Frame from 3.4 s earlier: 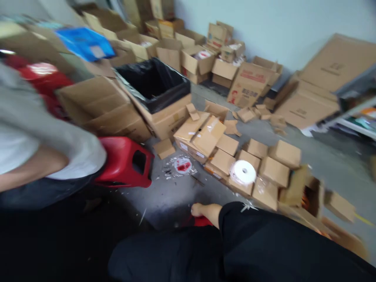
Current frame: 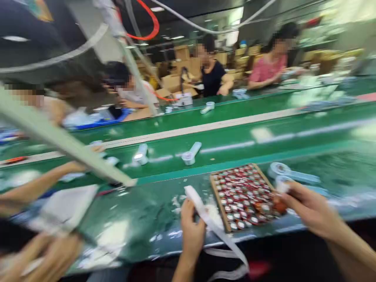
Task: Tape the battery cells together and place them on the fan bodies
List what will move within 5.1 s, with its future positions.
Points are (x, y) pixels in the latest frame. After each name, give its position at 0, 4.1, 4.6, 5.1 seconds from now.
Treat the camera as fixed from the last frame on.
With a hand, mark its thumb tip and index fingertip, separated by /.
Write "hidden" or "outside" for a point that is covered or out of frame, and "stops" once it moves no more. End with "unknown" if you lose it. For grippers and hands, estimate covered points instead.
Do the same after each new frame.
white tape roll: (195, 203) (168, 212) (177, 198) (183, 195)
orange battery cell: (278, 204) (230, 161) (257, 146) (257, 146)
light blue fan body: (191, 154) (224, 160) (248, 146) (248, 146)
left hand: (205, 212)/(200, 201) (224, 159)/(219, 151) (177, 215)/(176, 207) (194, 206)/(187, 192)

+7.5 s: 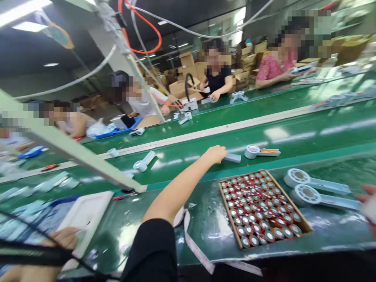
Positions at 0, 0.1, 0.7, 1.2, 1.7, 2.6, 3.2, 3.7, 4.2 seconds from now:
white tape roll: (179, 216) (179, 216) (179, 216) (179, 216) (200, 212) (260, 238) hidden (248, 216) (241, 197)
orange battery cell: hidden (344, 181) (243, 159) (244, 151) stops
orange battery cell: hidden hidden hidden hidden hidden hidden (286, 238) outside hidden
light blue fan body: (229, 157) (232, 166) (233, 159) (246, 148) stops
left hand: (223, 161)/(220, 157) (230, 166)/(228, 162) (235, 155)/(232, 152) (223, 153)/(219, 147) (183, 233)/(181, 223) (219, 234)/(215, 228) (225, 238)/(238, 235) (204, 217)/(202, 208) (208, 205)/(202, 195)

